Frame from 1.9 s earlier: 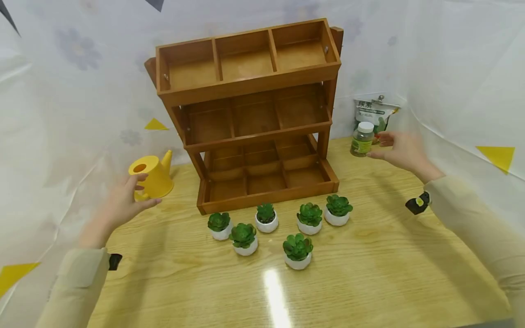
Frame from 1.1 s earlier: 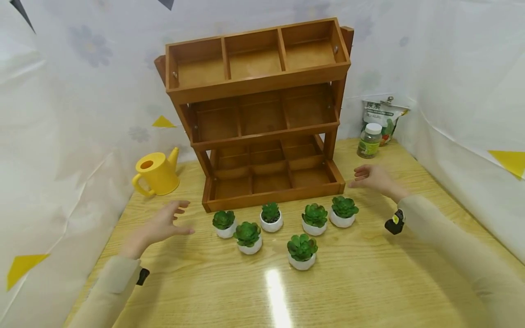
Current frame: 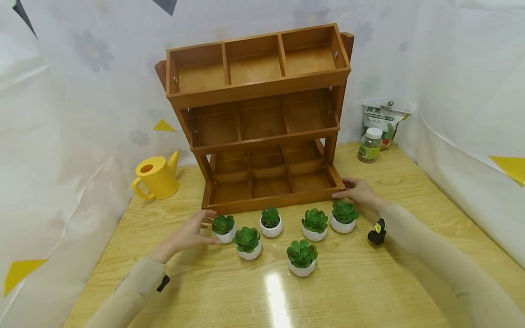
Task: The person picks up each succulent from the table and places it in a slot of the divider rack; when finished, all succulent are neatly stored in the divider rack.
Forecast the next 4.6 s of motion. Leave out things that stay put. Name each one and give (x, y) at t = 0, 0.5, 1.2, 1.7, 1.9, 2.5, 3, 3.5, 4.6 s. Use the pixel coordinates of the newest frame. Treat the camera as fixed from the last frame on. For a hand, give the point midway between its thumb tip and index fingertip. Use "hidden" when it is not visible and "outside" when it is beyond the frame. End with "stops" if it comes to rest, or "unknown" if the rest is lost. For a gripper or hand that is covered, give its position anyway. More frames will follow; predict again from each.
small green succulent in white pot: (224, 229) (224, 228) (224, 228) (224, 228) (224, 228) (223, 215) (221, 195) (222, 190) (230, 191)
left hand: (221, 227) (225, 228) (227, 229) (226, 230) (226, 230) (224, 217) (223, 198) (224, 192) (231, 195)

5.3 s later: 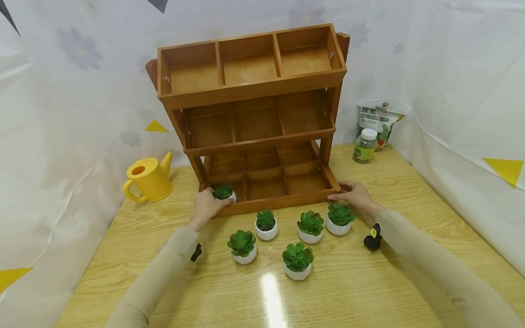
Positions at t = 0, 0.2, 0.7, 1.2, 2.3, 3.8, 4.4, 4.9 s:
leafy green succulent in white pot: (242, 246) (242, 246) (242, 246) (242, 246) (242, 246) (240, 243) (242, 219) (245, 209)
left hand: (227, 199) (227, 199) (227, 199) (225, 195) (240, 250) (243, 245) (244, 222) (247, 212)

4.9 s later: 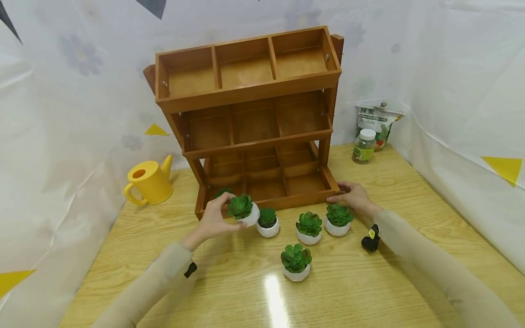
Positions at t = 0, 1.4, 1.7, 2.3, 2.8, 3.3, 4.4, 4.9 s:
leafy green succulent in white pot: (244, 210) (261, 187) (263, 187) (264, 187) stops
left hand: (245, 213) (265, 190) (266, 190) (267, 191) (267, 191) (267, 190) (268, 193) (254, 198)

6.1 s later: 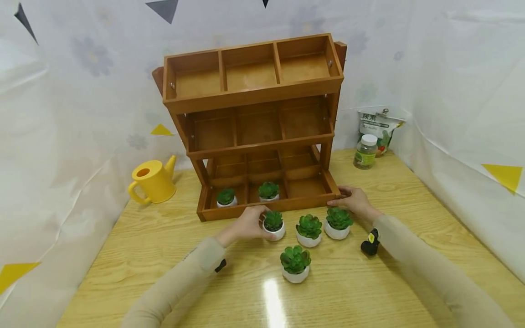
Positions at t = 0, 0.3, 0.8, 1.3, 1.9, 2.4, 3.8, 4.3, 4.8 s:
spiky dark succulent in white pot: (274, 225) (275, 225) (279, 222) (285, 210) (298, 197) (307, 190) (317, 183) stops
left hand: (277, 226) (278, 227) (283, 223) (288, 211) (301, 199) (311, 192) (321, 183) stops

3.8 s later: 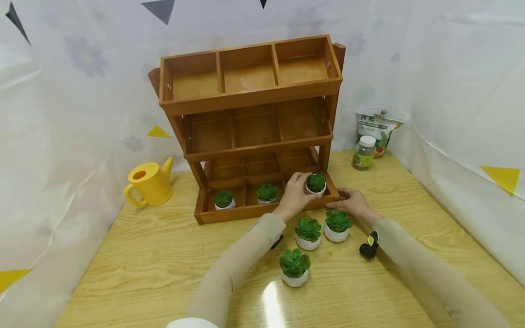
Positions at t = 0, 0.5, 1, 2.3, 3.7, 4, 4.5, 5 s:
left hand: (319, 184) (319, 183) (318, 186) (316, 187) (305, 197) (300, 221) (297, 252) (299, 263)

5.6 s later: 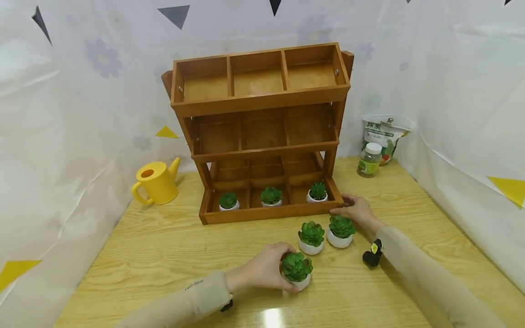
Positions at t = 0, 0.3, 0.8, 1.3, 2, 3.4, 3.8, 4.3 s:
large green succulent in white pot: (297, 272) (296, 271) (287, 260) (264, 220) (231, 178) (216, 141) stops
left hand: (300, 272) (299, 273) (291, 264) (268, 223) (236, 179) (220, 139) stops

